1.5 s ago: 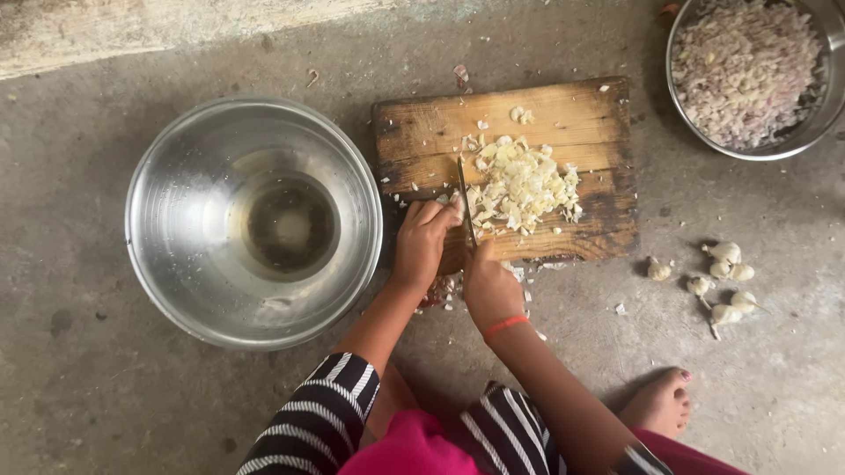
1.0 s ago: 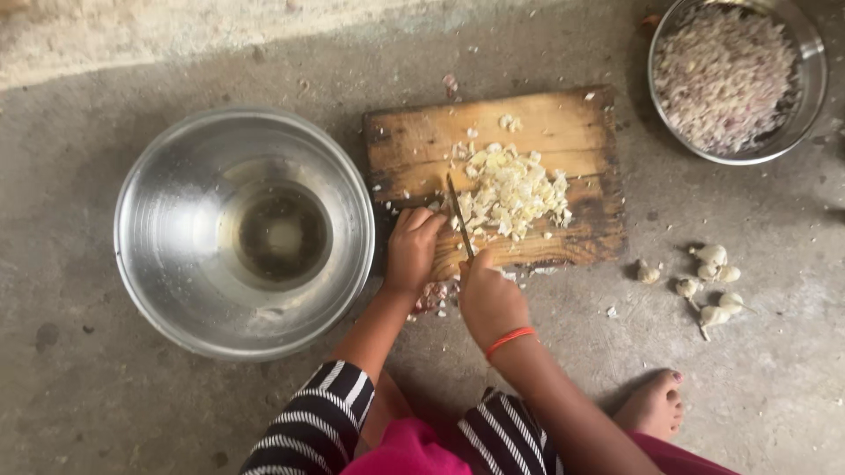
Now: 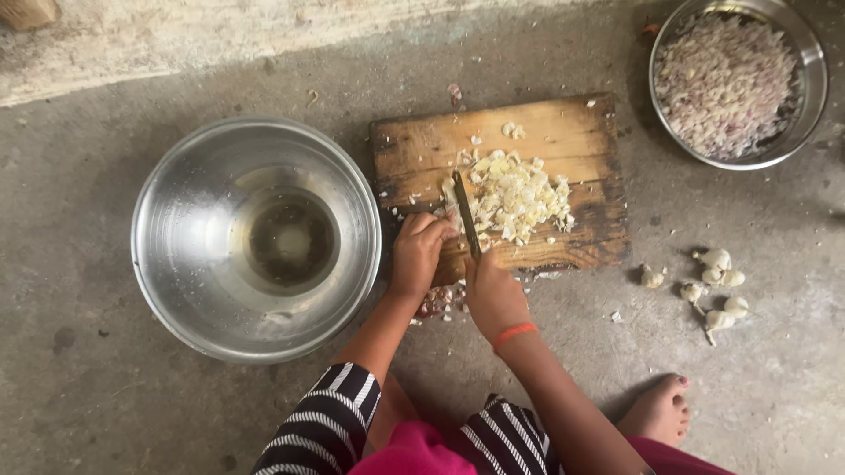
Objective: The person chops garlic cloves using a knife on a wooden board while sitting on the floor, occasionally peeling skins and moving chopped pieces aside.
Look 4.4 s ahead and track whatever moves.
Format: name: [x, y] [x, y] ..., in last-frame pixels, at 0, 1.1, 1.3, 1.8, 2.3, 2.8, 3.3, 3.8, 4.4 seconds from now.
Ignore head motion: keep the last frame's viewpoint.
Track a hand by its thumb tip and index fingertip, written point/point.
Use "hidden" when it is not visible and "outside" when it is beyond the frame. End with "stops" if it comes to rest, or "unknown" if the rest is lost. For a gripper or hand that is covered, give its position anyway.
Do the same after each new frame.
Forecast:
kitchen knife with wooden handle: [469, 226] [462, 227] [470, 225] [477, 237] [468, 228] [465, 234] [469, 240] stops
right hand: [468, 263]/[485, 269] [456, 262]/[475, 267] [470, 255]/[489, 263] [479, 270]/[499, 277] [463, 259]/[480, 265] [459, 274]/[478, 277] [464, 282]/[482, 288] [472, 285]/[492, 290] [470, 277]/[488, 284]

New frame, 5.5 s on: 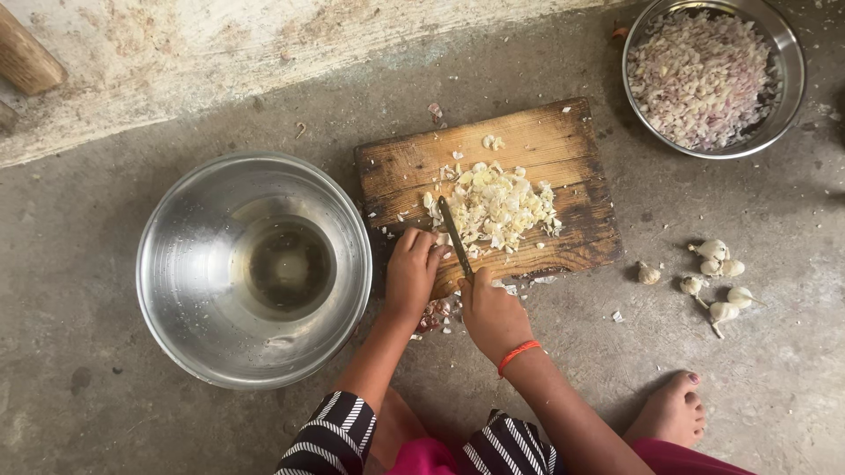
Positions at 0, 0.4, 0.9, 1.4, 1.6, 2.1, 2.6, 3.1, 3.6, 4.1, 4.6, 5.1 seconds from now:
right hand: [461, 283]/[480, 288] [456, 290]/[473, 296] [473, 286]/[491, 292] [456, 289]/[474, 286] [459, 270]/[476, 277] [453, 286]/[471, 291] [470, 294]/[490, 300] [462, 284]/[481, 290] [452, 271]/[472, 276] [448, 277]/[465, 278] [444, 280]/[463, 282] [444, 284]/[461, 290]

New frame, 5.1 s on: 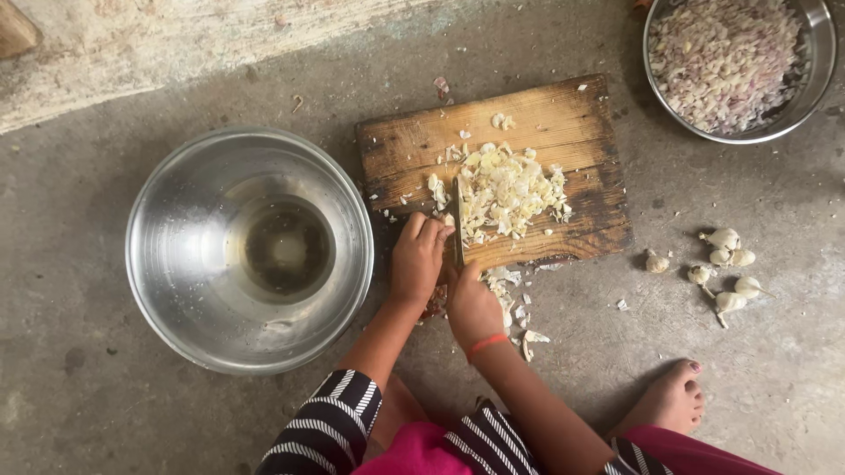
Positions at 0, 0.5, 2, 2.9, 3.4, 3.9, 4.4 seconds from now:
kitchen knife with wooden handle: [458, 230] [471, 247] [474, 236] [496, 236] [484, 232] [501, 202] [504, 186]
garlic clove: [448, 220] [439, 219] hidden hidden [436, 231] [451, 233] [463, 237]
left hand: [450, 230]/[441, 232] [438, 226]/[431, 215] [451, 209]/[450, 204] [439, 198]/[440, 195] [437, 239]/[437, 220] [448, 229]/[448, 232] [451, 224]/[460, 235]
right hand: [450, 273]/[467, 279] [475, 290]/[493, 293] [474, 275]/[491, 282] [500, 280]/[511, 292] [487, 269]/[502, 276] [466, 255]/[493, 252] [478, 241]/[484, 237]

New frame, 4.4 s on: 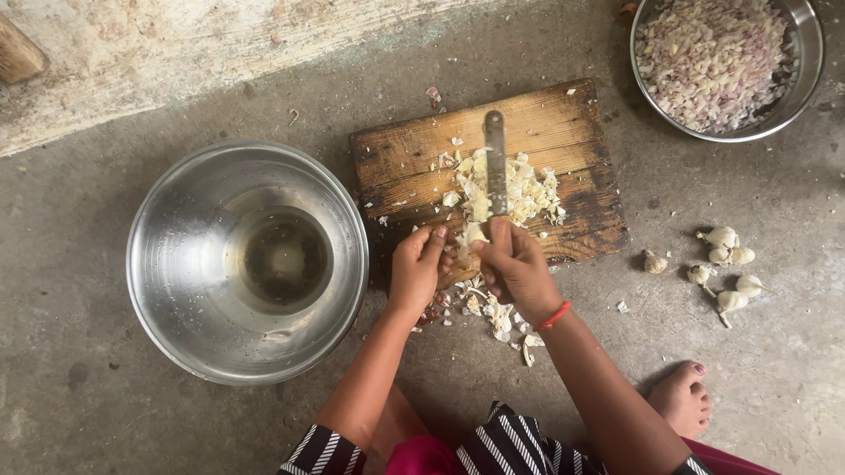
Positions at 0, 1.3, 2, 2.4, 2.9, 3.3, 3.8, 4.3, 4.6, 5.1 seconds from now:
kitchen knife with wooden handle: [498, 189] [501, 189] [508, 196] [493, 221] [472, 222] [472, 208] [459, 217] [450, 231] [446, 221] [457, 247]
garlic clove: [458, 240] [466, 244] [467, 255] [479, 278] [458, 270] [431, 231] stops
left hand: [446, 228]/[457, 238] [470, 238]/[458, 245] [453, 245]/[457, 274] [484, 301]/[481, 262] [456, 284]/[454, 259] [428, 244]/[426, 231] [437, 231]/[432, 218] [435, 236]/[433, 228] stops
right hand: [473, 244]/[479, 240] [476, 244]/[473, 234] [486, 261]/[487, 266] [493, 270]/[483, 281] [471, 262]/[462, 273] [474, 245]/[470, 260] [465, 260]/[479, 264] [458, 277]/[479, 284] [456, 268]/[471, 270] [459, 290]/[475, 293]

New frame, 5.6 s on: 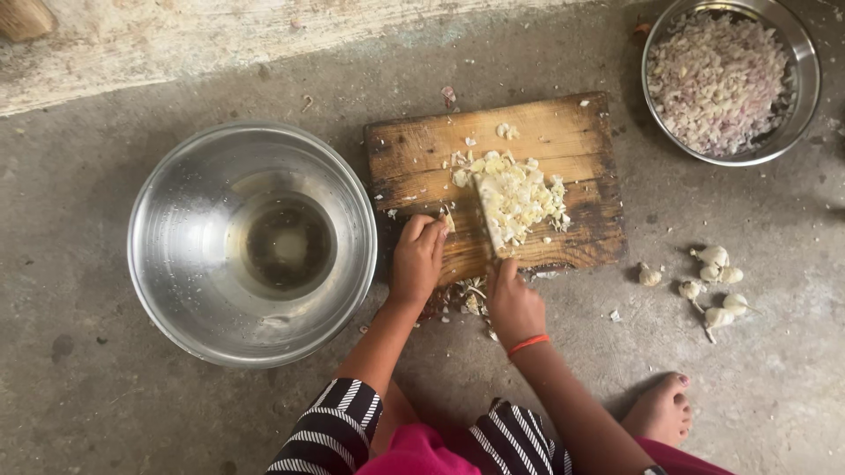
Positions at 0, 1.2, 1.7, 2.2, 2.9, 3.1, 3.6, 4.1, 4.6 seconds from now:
kitchen knife with wooden handle: [487, 228] [464, 241] [468, 257] [463, 236] [458, 222] [462, 233] [462, 228] [464, 224] [455, 228]
right hand: [490, 269]/[503, 274] [463, 281]/[479, 284] [477, 309]/[495, 305] [467, 284]/[484, 291] [461, 263]/[478, 272] [465, 272]/[482, 279] [465, 271]/[481, 278] [469, 262]/[469, 267] [459, 275]/[481, 271]

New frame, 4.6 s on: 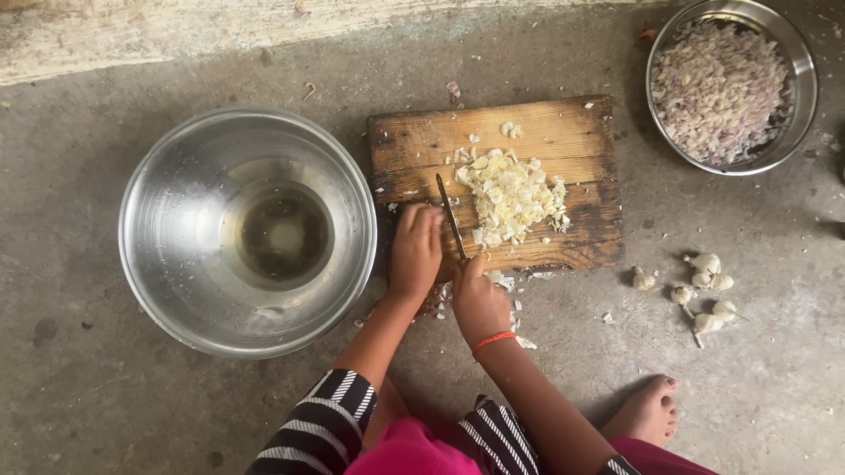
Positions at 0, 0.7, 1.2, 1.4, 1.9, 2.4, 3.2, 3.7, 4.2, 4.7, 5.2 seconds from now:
kitchen knife with wooden handle: [453, 226] [449, 235] [450, 234] [449, 232] [452, 229] [484, 206] [523, 169] [494, 164] [514, 162] [493, 159] [510, 159]
garlic clove: [444, 211] [444, 213] [444, 213] [444, 213] [444, 213] [443, 217] [493, 212] [490, 202] [490, 198] [497, 203] [518, 200]
left hand: [439, 216]/[438, 213] [464, 159]/[455, 132] [459, 156]/[448, 132] [459, 155]/[446, 131] [446, 196]/[418, 171] [435, 213]/[429, 209] [467, 216]/[469, 206] [465, 216]/[464, 204] [459, 203]/[465, 197] [464, 208]/[467, 204] [484, 213]/[486, 202]
right hand: [456, 272]/[477, 269] [453, 276]/[471, 278] [456, 273]/[474, 276] [454, 271]/[473, 274] [456, 268]/[471, 271] [481, 250]/[477, 261] [492, 218]/[492, 220] [472, 205]/[477, 217] [483, 207]/[489, 210] [474, 216]/[478, 218] [488, 216]/[492, 217]

